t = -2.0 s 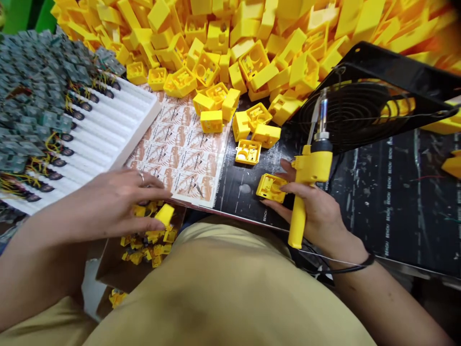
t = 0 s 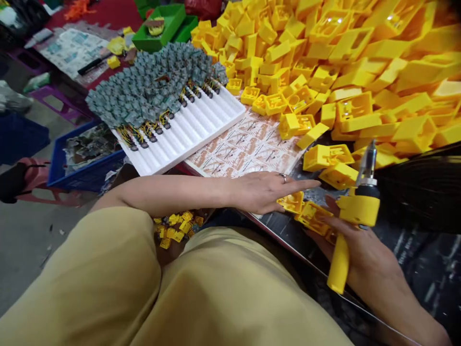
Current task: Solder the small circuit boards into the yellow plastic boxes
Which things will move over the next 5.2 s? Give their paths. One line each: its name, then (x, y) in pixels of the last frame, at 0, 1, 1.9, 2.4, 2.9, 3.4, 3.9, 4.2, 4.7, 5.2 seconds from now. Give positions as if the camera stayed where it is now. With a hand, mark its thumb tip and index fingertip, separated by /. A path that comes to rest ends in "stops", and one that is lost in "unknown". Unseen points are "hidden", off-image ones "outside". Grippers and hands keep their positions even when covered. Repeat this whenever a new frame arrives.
yellow soldering gun: (358, 210) (409, 218) (380, 209) (331, 177) (343, 190) (421, 210) (357, 168) (408, 172) (431, 171) outside
yellow plastic box: (328, 228) (341, 235) (340, 233) (346, 235) (354, 238) (363, 241) (371, 246) stops
yellow plastic box: (310, 214) (313, 217) (313, 218) (317, 219) (322, 219) (327, 220) stops
bunch of green wired circuit boards: hidden (159, 92) (274, 137) (269, 142) (271, 139) (273, 136) stops
small wired circuit board: hidden hidden hidden hidden hidden (258, 171) (283, 179) (313, 178) (330, 176) (360, 187)
left hand: (280, 207)/(312, 183) (168, 99)/(156, 79) (250, 149)/(247, 155) (279, 139)/(278, 141) (308, 153)/(305, 155) (290, 159)/(286, 160) (294, 189)/(295, 159) (269, 158)/(284, 132) (273, 197)/(282, 178) (283, 139)/(287, 128)
right hand: (310, 229)/(313, 217) (331, 225)/(341, 218) (313, 227)/(321, 216) (296, 210)/(300, 198) (292, 220)/(305, 203) (315, 231)/(351, 222) (288, 194)/(312, 184) (312, 192)/(347, 184) (328, 191)/(376, 186) (352, 205)/(421, 200)

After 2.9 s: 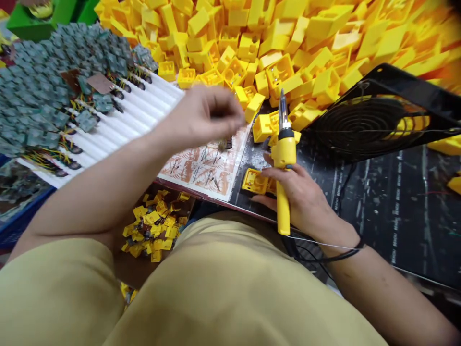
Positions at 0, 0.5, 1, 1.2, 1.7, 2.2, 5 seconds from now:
yellow soldering gun: (285, 153) (336, 152) (285, 131) (320, 123) (333, 117) (382, 121) (354, 176)
yellow plastic box: (301, 192) (306, 193) (312, 193) stops
small wired circuit board: hidden (215, 157) (236, 159) (259, 150) (271, 144) (292, 148) (197, 123)
left hand: (243, 128)/(241, 131) (236, 138)/(233, 139) (243, 166)/(240, 136) (215, 143)/(221, 112) (234, 178)/(237, 157) (222, 120)/(223, 107) (244, 173)/(244, 174)
right hand: (254, 194)/(259, 175) (272, 197)/(293, 180) (241, 172)/(254, 157) (260, 164)/(282, 148) (271, 158)/(303, 142) (291, 165)/(332, 144) (311, 211)/(321, 181)

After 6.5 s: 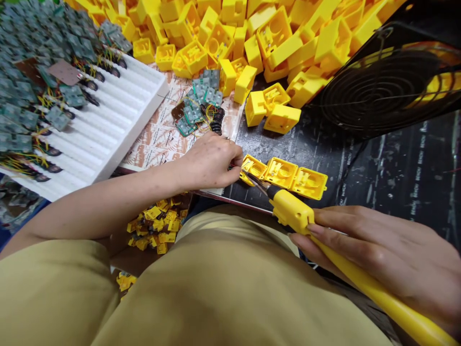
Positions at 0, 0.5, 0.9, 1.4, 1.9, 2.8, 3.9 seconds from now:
yellow soldering gun: hidden hidden (392, 158) (354, 153) (341, 154) (303, 152) hidden
yellow plastic box: (310, 183) (310, 183) (310, 183) (312, 186) (303, 182) (275, 178) (284, 175)
yellow plastic box: (280, 173) (280, 173) (280, 173) (286, 174) (281, 170) (250, 170) (250, 168)
left hand: (234, 167)/(233, 169) (235, 168)/(234, 170) (234, 168)/(233, 171) (245, 184)/(264, 157) (175, 165)/(182, 160) (172, 63)/(176, 77) (232, 166)/(234, 169)

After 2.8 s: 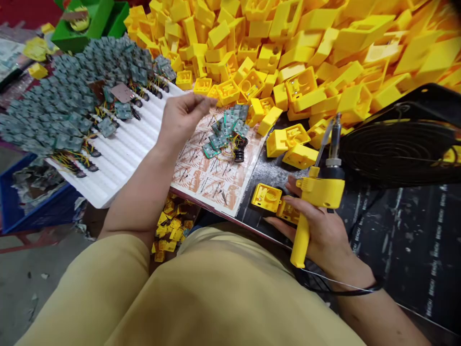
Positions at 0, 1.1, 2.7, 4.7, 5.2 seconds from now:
yellow soldering gun: (322, 191) hidden (368, 239) (327, 242) (363, 249)
yellow plastic box: (291, 210) (301, 212) stops
left hand: (214, 98)/(213, 107) (250, 191)/(251, 194) (251, 184)/(250, 186) (253, 191)/(249, 193) (255, 191)/(249, 192)

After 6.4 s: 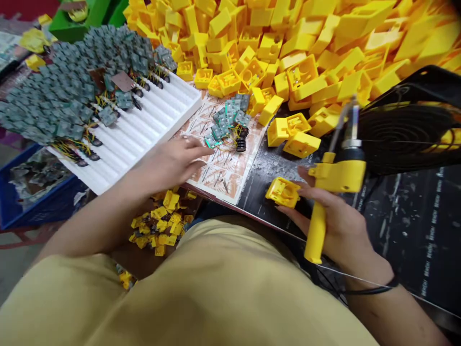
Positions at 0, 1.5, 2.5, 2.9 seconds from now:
yellow soldering gun: (339, 176) (344, 231) (310, 221) (351, 229)
yellow plastic box: (283, 192) (271, 183) stops
left hand: (201, 161)/(211, 154) (253, 179)/(249, 182) (261, 172)/(255, 175) (261, 172)/(255, 175)
right hand: (283, 207)/(295, 191) (352, 252)/(365, 226) (313, 239)/(323, 246) (350, 249)/(354, 255)

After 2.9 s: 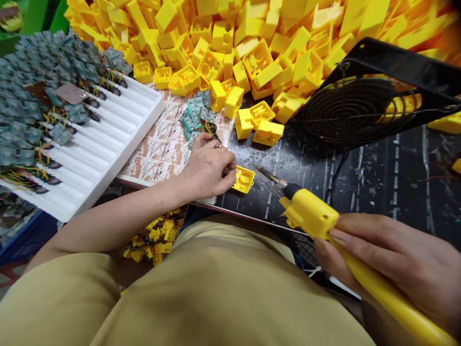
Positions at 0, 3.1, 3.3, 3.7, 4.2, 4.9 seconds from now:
yellow soldering gun: (312, 213) hidden hidden (297, 146) (262, 142) (278, 145)
yellow plastic box: (243, 179) (243, 184) (240, 205) (222, 190) stops
yellow plastic box: (268, 133) (268, 133) (268, 142) (268, 173) (244, 169) (249, 172)
small wired circuit board: hidden hidden hidden (206, 186) (213, 163) (202, 169)
left hand: (231, 170)/(228, 173) (237, 193)/(249, 176) (237, 209)/(251, 192) (205, 147)/(214, 150) (214, 136)/(222, 129) (203, 141)/(207, 147)

